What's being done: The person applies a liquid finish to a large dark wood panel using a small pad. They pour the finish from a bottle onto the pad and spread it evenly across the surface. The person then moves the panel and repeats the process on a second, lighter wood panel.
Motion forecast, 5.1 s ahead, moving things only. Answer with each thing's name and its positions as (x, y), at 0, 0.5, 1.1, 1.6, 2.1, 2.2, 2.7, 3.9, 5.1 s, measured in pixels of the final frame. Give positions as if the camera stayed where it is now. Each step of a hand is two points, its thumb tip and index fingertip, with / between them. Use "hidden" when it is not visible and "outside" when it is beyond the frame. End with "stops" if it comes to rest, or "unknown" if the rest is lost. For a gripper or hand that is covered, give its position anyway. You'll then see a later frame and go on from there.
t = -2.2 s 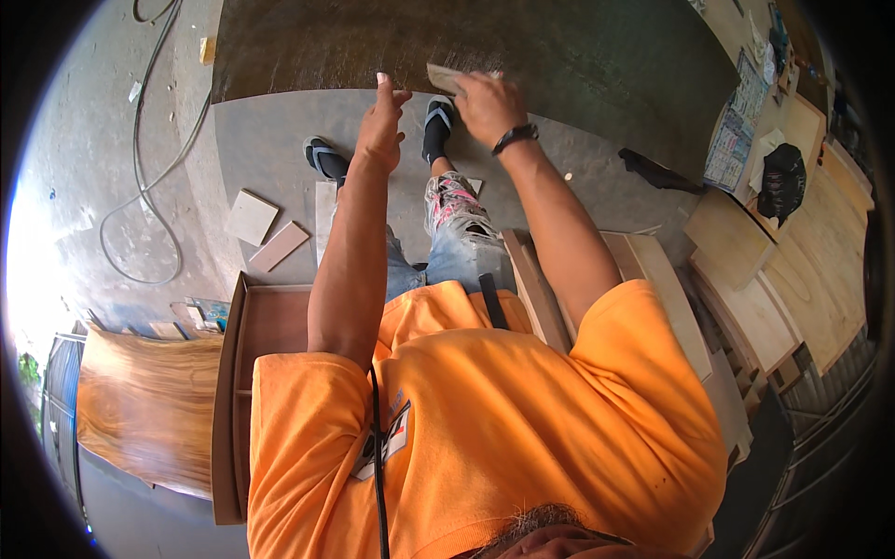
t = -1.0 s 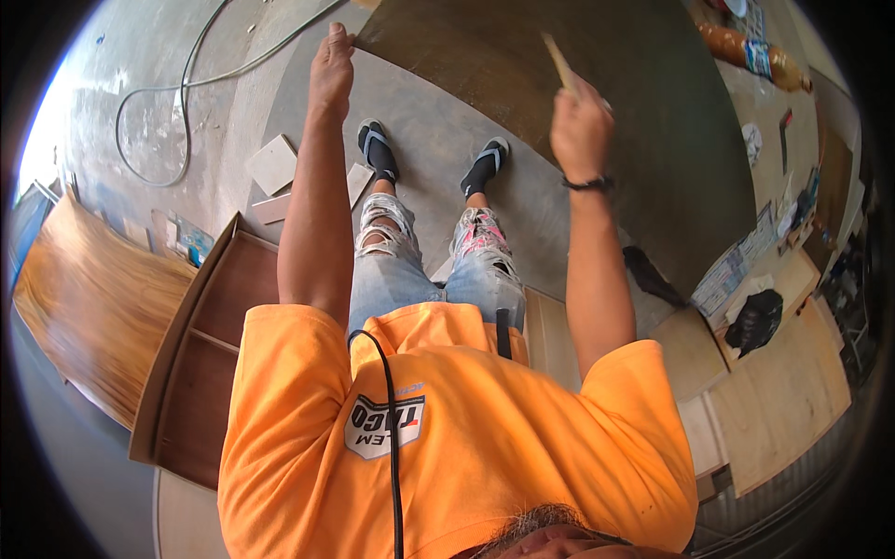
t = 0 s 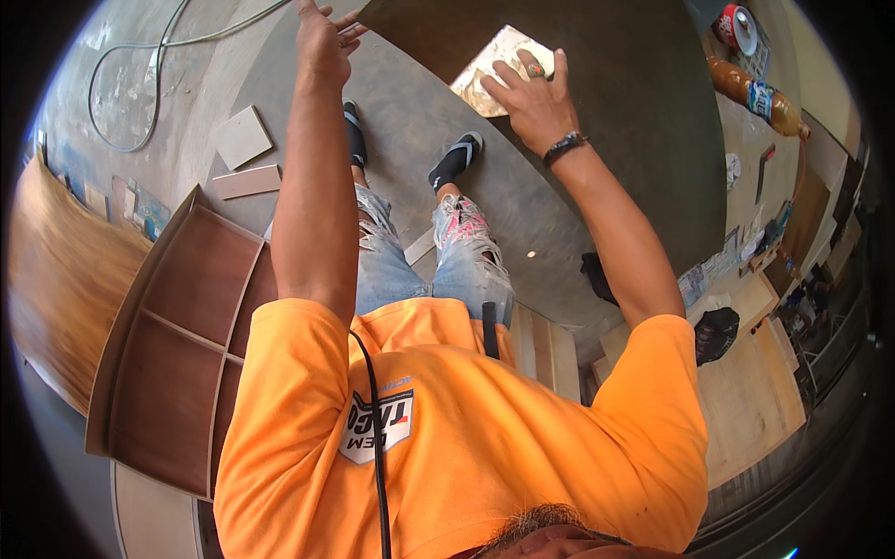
flat glue-stained spreader pad: (501, 70) (567, 155) (606, 215) (544, 185) (576, 262) (661, 320) (668, 316) (626, 327) (627, 351)
plastic bottle of amber liquid: (757, 96) (757, 96) (757, 96) (757, 96) (757, 96) (757, 96) (757, 96) (824, 95) (634, 191)
left hand: (300, 0)/(333, 10) (293, 1)/(320, 14) outside/(360, 2) outside/(432, 6) (349, 27)/(370, 25) (341, 54)/(343, 51) (574, 145)/(560, 127) unknown
right hand: (510, 90)/(491, 79) (576, 179)/(559, 163) (596, 235)/(606, 220) (546, 192)/(531, 176) (563, 359)/(526, 267) (625, 381)/(618, 310) (665, 328)/(660, 315) (624, 333)/(618, 325) (626, 359)/(622, 349)

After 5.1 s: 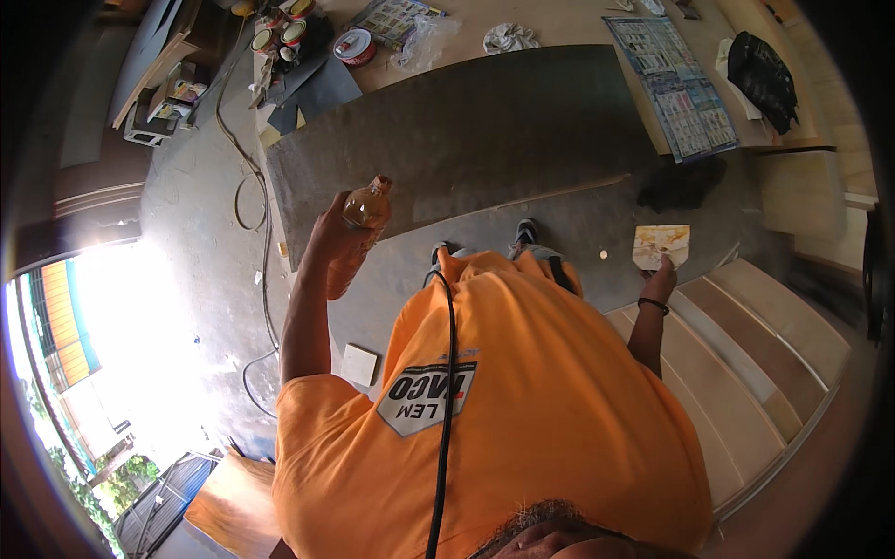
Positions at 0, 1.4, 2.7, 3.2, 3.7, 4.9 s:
flat glue-stained spreader pad: (661, 246) (667, 229) (665, 228) (697, 204) (728, 179) (515, 113)
plastic bottle of amber liquid: (357, 232) (357, 230) (392, 197) (570, 134) (664, 113) (438, 136)
left hand: (370, 231)/(356, 194) (369, 232)/(354, 199) (399, 210)/(388, 177) (543, 151)/(545, 111) (642, 127)/(643, 90) (447, 163)/(427, 110)
right hand: (666, 255)/(660, 251) (672, 238)/(667, 234) (670, 237)/(665, 235) (704, 216)/(696, 213) (734, 191)/(726, 187) (545, 129)/(530, 111)

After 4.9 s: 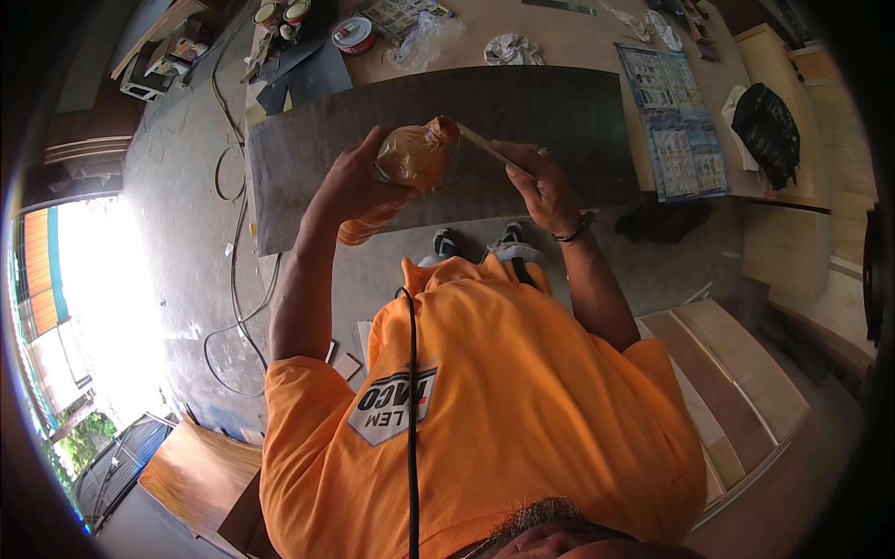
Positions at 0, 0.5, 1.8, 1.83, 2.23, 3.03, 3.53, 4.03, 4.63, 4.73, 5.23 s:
flat glue-stained spreader pad: (487, 147) (539, 186) (474, 196) (474, 201) (421, 188) (388, 214) (416, 206) (405, 195) (387, 206) (381, 221) (423, 180)
plastic bottle of amber liquid: (399, 170) (323, 122) hidden hidden hidden hidden hidden hidden hidden hidden hidden
left hand: (408, 191)/(399, 132) (335, 116)/(298, 97) (329, 145)/(329, 147) (328, 164)/(331, 167) (326, 257)/(338, 262) (339, 224)/(361, 236) (339, 232)/(355, 234) (337, 237)/(346, 235) (349, 240)/(356, 239) stops
right hand: (515, 168)/(503, 148) (543, 197)/(542, 183) (478, 213)/(475, 200) (478, 215)/(475, 202) (435, 200)/(431, 191) (396, 218)/(397, 218) (423, 208)/(422, 201) (412, 205)/(407, 196) (392, 214)/(395, 213) (386, 228)/(388, 227) (434, 190)/(431, 181)

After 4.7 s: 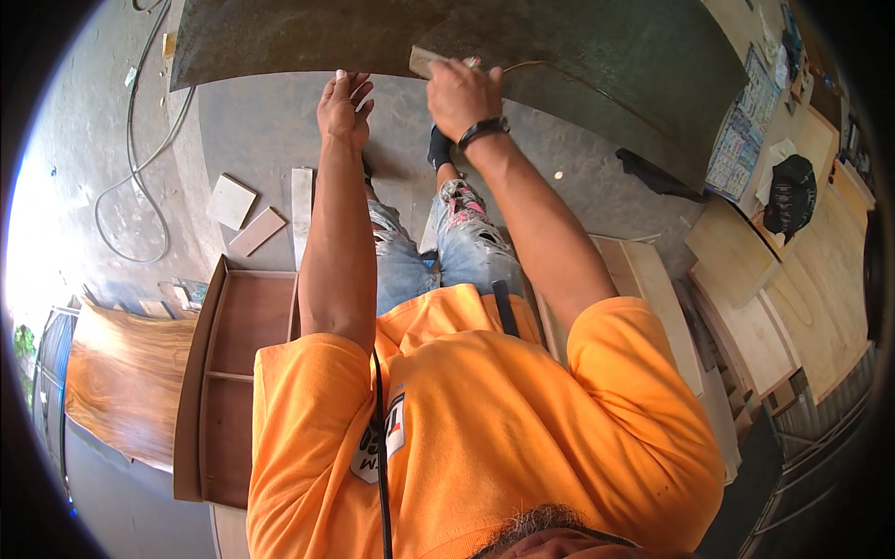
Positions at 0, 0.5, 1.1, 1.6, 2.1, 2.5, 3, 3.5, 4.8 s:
flat glue-stained spreader pad: (428, 63) (550, 43) (501, 56) (516, 99) (554, 38) (533, 59) (514, 138) (586, 68) (535, 150)
left hand: (341, 74)/(351, 72) (334, 73)/(347, 72) (330, 70)/(342, 69) (332, 68)/(344, 69) (327, 69)/(338, 69) (325, 72)/(335, 71) (329, 68)/(339, 68) (312, 75)/(321, 72) (480, 92)/(473, 96)
right hand: (436, 79)/(436, 77) (564, 69)/(561, 51) (512, 72)/(509, 64) (536, 124)/(528, 105) (563, 54)/(562, 38) (549, 76)/(538, 64) (528, 157)/(522, 137) (598, 88)/(595, 68) (545, 163)/(538, 151)

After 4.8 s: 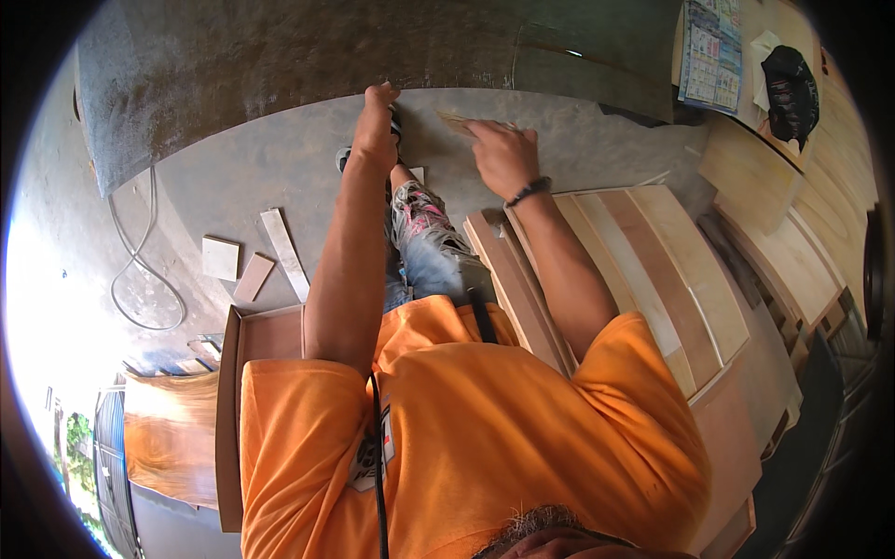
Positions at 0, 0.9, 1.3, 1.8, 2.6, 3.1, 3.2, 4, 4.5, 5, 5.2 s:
flat glue-stained spreader pad: (464, 126) (482, 56) (519, 80) (541, 25) (604, 51) (568, 41) (567, 55) (607, 60) (589, 51) (598, 90) (602, 125)
left hand: (381, 85)/(387, 89) (439, 89)/(434, 91) (447, 103)/(439, 103) (488, 91)/(478, 93) (507, 99)/(499, 99) (509, 90)/(502, 93) (505, 91)/(499, 93) (547, 96)/(534, 96) (530, 95)/(518, 97) stops
right hand: (480, 137)/(470, 125) (496, 72)/(487, 61) (552, 113)/(541, 98) (560, 41)/(550, 26) (615, 75)/(611, 54) (587, 55)/(575, 43) (584, 70)/(574, 58) (610, 75)/(605, 58) (601, 65)/(588, 54) (607, 104)/(598, 93) (614, 140)/(607, 127)

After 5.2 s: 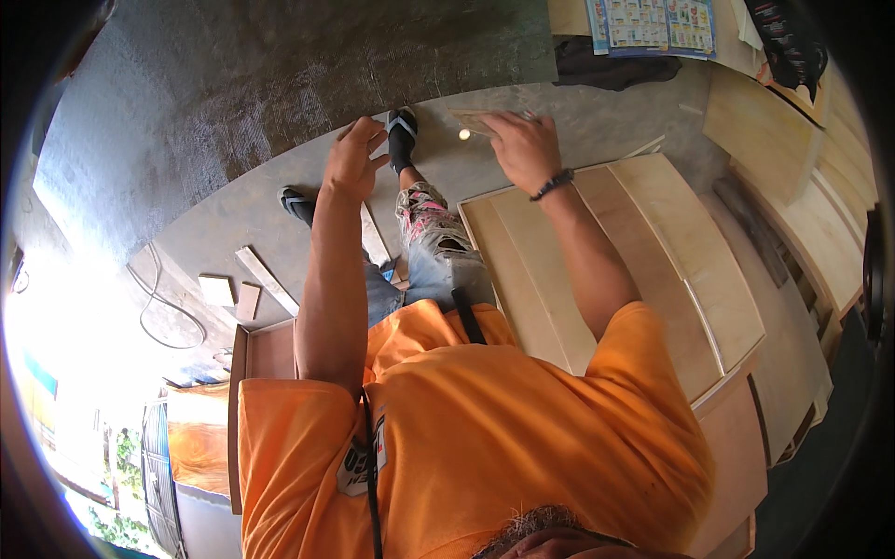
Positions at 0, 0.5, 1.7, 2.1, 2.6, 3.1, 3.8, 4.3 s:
flat glue-stained spreader pad: (478, 120) (491, 41) (595, 122) (471, 30) outside outside (115, 154) (92, 216)
left hand: (371, 117)/(379, 117) (364, 125)/(372, 122) (351, 127)/(364, 125) (352, 126)/(363, 123) (365, 126)/(371, 123) (338, 168)/(348, 162) (204, 299)/(213, 287) (132, 293)/(140, 281)
right hand: (498, 135)/(486, 120) (504, 57)/(492, 39) (614, 145)/(606, 121) (472, 50)/(470, 34) (512, 19)/(521, 18) (434, 9)/(442, 19) (119, 172)/(129, 156) (80, 220)/(83, 210)

